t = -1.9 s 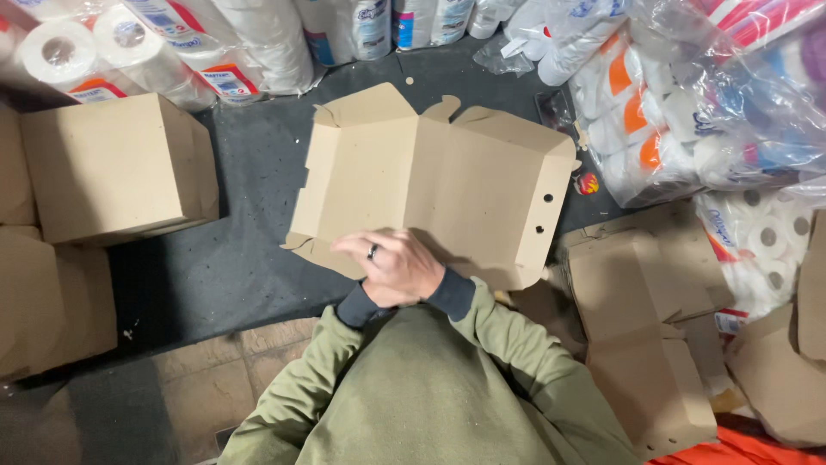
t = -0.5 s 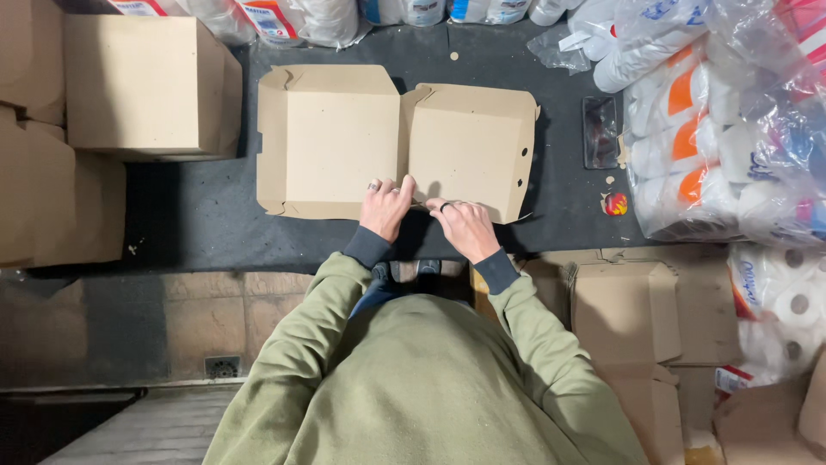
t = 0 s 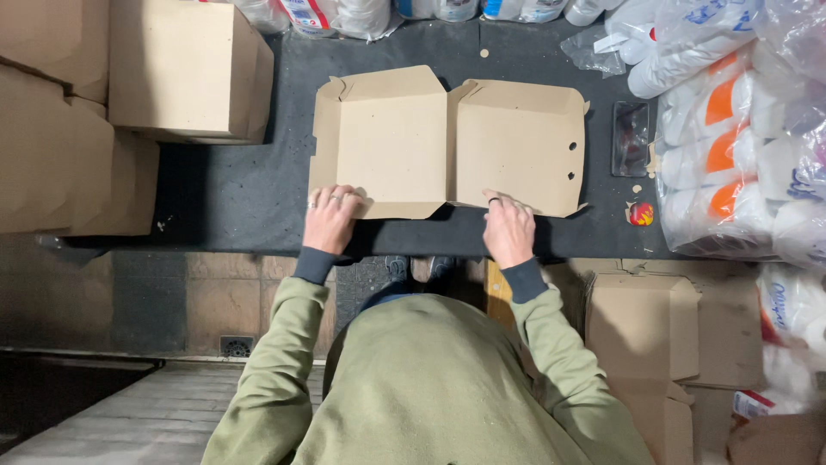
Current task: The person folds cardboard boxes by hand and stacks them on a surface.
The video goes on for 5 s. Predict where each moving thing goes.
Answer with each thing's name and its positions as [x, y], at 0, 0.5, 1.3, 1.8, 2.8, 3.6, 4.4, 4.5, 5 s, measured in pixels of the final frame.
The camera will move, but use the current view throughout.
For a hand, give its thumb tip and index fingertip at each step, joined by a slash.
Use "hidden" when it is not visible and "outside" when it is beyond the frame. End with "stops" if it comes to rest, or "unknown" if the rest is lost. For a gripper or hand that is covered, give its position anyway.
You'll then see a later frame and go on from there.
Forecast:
brown cardboard clamshell box: [449, 145] [434, 142] [406, 140] [419, 163] [435, 120] [431, 119] [428, 120] [432, 123] [442, 137]
left hand: [358, 207]/[360, 205] [301, 211]/[308, 209] [323, 207]/[319, 194] [336, 179]/[335, 175] [447, 199]/[442, 187] [446, 198]/[441, 193] [472, 216]/[468, 213] [455, 211]/[457, 205] [401, 193]/[396, 190]
right hand: [481, 219]/[478, 201] [374, 205]/[380, 203] [373, 207]/[376, 207] [459, 213]/[458, 216] [507, 249]/[505, 242] [488, 230]/[495, 226] [488, 231]/[495, 235] [501, 235]/[506, 236] [434, 215]/[441, 199]

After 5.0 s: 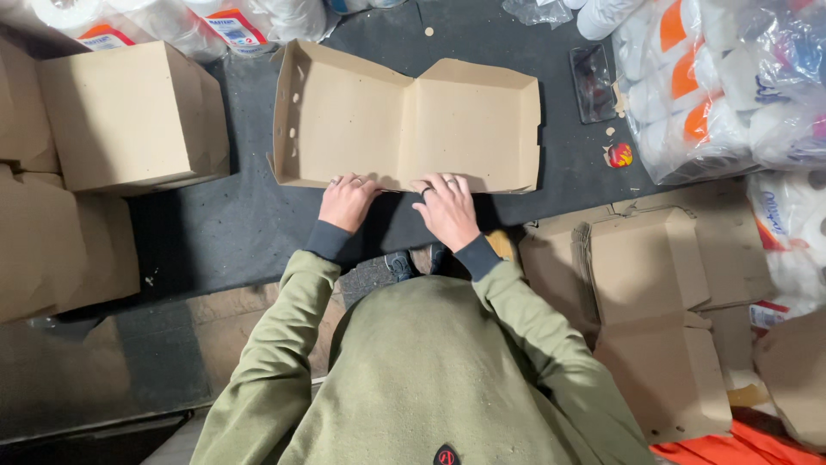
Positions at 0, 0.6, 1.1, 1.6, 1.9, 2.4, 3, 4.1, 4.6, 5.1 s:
brown cardboard clamshell box: [407, 127] [406, 125] [398, 125] [411, 108] [428, 101] [439, 104] [436, 105] [441, 102] [448, 100] [446, 149]
left hand: [379, 192]/[374, 190] [373, 181]/[373, 183] [376, 187]/[377, 184] [359, 213]/[355, 213] [417, 224]/[414, 217] [385, 203]/[388, 197] [336, 183]/[338, 183] [355, 192]/[358, 187] [371, 212]/[377, 214] [360, 195]/[368, 187]
right hand: [417, 206]/[420, 189] [418, 194]/[423, 191] [389, 187]/[393, 186] [444, 168]/[445, 163] [427, 243]/[427, 208] [435, 233]/[433, 214] [430, 232]/[428, 213] [437, 229]/[441, 200] [492, 122]/[508, 104] [515, 174]/[513, 159]

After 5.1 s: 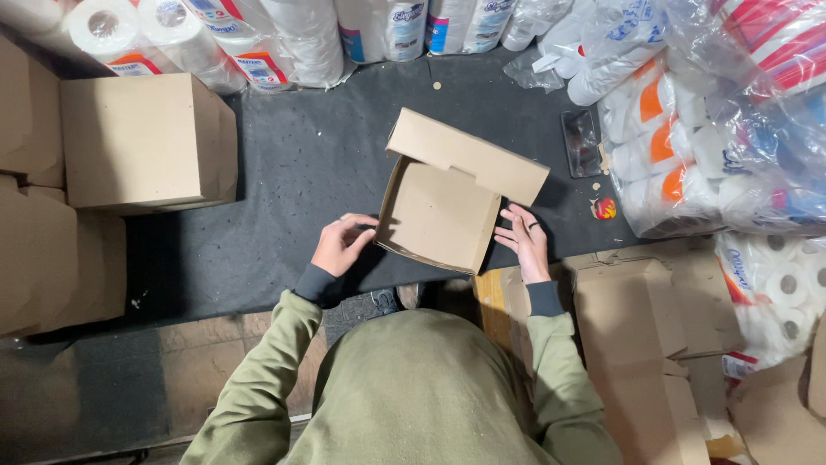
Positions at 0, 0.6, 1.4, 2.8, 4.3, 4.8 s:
brown cardboard clamshell box: [454, 191] [441, 208] [147, 150] hidden [106, 123] [106, 123]
brown cardboard clamshell box: [630, 359] [630, 359] [630, 359] [674, 379] [712, 201] [393, 165]
left hand: [370, 228]/[378, 221] [389, 237]/[376, 223] [145, 211]/[122, 234] [461, 256]/[462, 245] [440, 270]/[440, 260] [414, 273]/[400, 272]
right hand: [516, 218]/[514, 204] [466, 252]/[482, 238] [427, 273]/[424, 249] [588, 334]/[590, 334] [601, 292]/[602, 293] [376, 226]/[368, 211]

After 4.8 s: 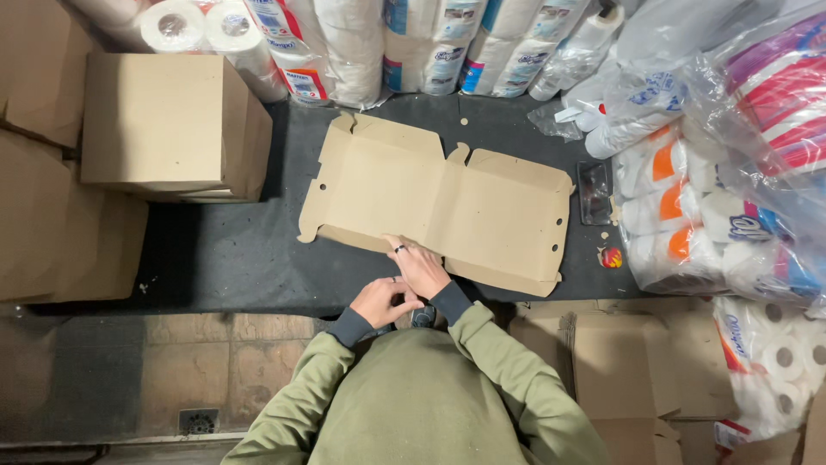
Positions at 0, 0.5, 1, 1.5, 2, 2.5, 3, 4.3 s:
brown cardboard clamshell box: [439, 204] [448, 201] [455, 198] [458, 200] [477, 206] [475, 203] [475, 208] [484, 190]
left hand: [422, 303]/[408, 300] [423, 252]/[423, 249] [438, 244]/[434, 246] [433, 256]/[429, 244] [351, 260]/[354, 254] [381, 242]/[376, 237] [388, 246]/[382, 230] [489, 270]/[479, 256]
right hand: [392, 253]/[387, 237] [479, 268]/[481, 249] [473, 262]/[473, 246] [473, 259]/[479, 263] [421, 282]/[421, 265] [421, 254]/[421, 256] [431, 267]/[427, 272] [517, 314]/[521, 310]

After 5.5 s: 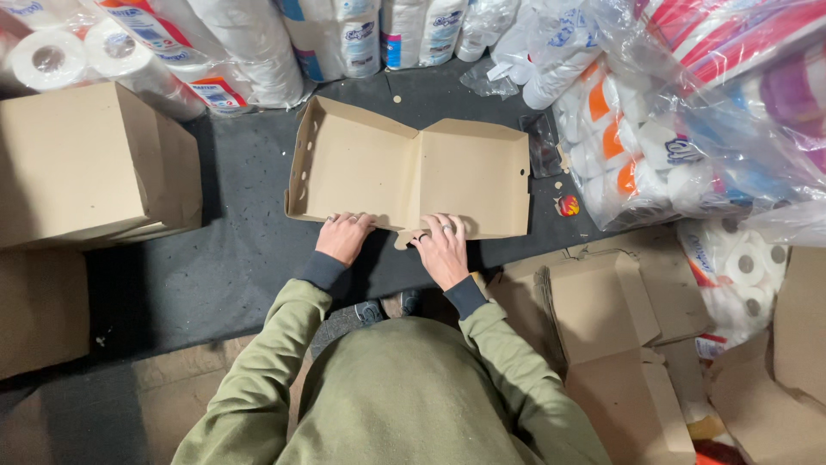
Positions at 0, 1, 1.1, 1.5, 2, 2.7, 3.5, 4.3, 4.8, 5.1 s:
brown cardboard clamshell box: [413, 176] [408, 173] [407, 172] [407, 176] [394, 146] [397, 143] [400, 146] [399, 142] [399, 197] [397, 205]
left hand: [374, 229]/[369, 224] [372, 227]/[366, 223] [368, 231]/[362, 224] [312, 236]/[310, 235] [407, 257]/[408, 259] [411, 241]/[405, 238] [343, 245]/[341, 242] [345, 254]/[353, 254] [323, 223]/[338, 225] [359, 241]/[341, 236]
right hand: [412, 241]/[417, 233] [389, 226]/[392, 227] [387, 237]/[387, 238] [432, 232]/[462, 220] [447, 153]/[467, 131] [442, 253]/[444, 240] [431, 254]/[428, 243] [441, 154]/[456, 128] [472, 196]/[463, 197] [444, 225]/[451, 217]

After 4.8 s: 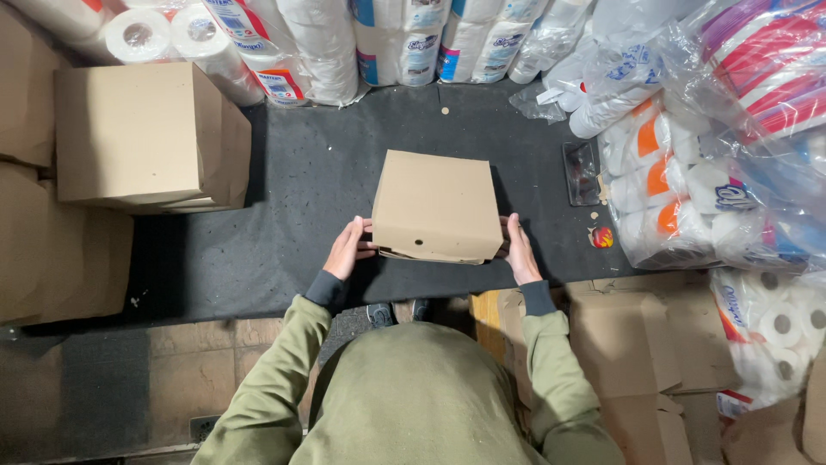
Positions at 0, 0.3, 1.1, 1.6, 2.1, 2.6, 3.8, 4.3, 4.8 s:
brown cardboard clamshell box: [436, 204] [433, 211] [413, 215] [401, 200] [145, 144] [101, 114] hidden hidden hidden
brown cardboard clamshell box: [625, 390] [625, 390] [625, 390] [625, 390] [625, 390] [625, 390] [683, 416] outside [686, 254]
left hand: [361, 219]/[374, 223] [394, 241]/[375, 234] [387, 247]/[356, 244] [366, 251]/[346, 234] [140, 203]/[140, 203] [83, 190]/[93, 203] [461, 304]/[463, 297] [469, 309]/[475, 300] [494, 282]/[503, 273]
right hand: [511, 213]/[499, 213] [479, 237]/[485, 231] [455, 243]/[463, 245] [434, 255]/[444, 230] [427, 278]/[423, 253] [457, 291]/[453, 276] [597, 367]/[596, 370] outside [494, 332]/[508, 331]

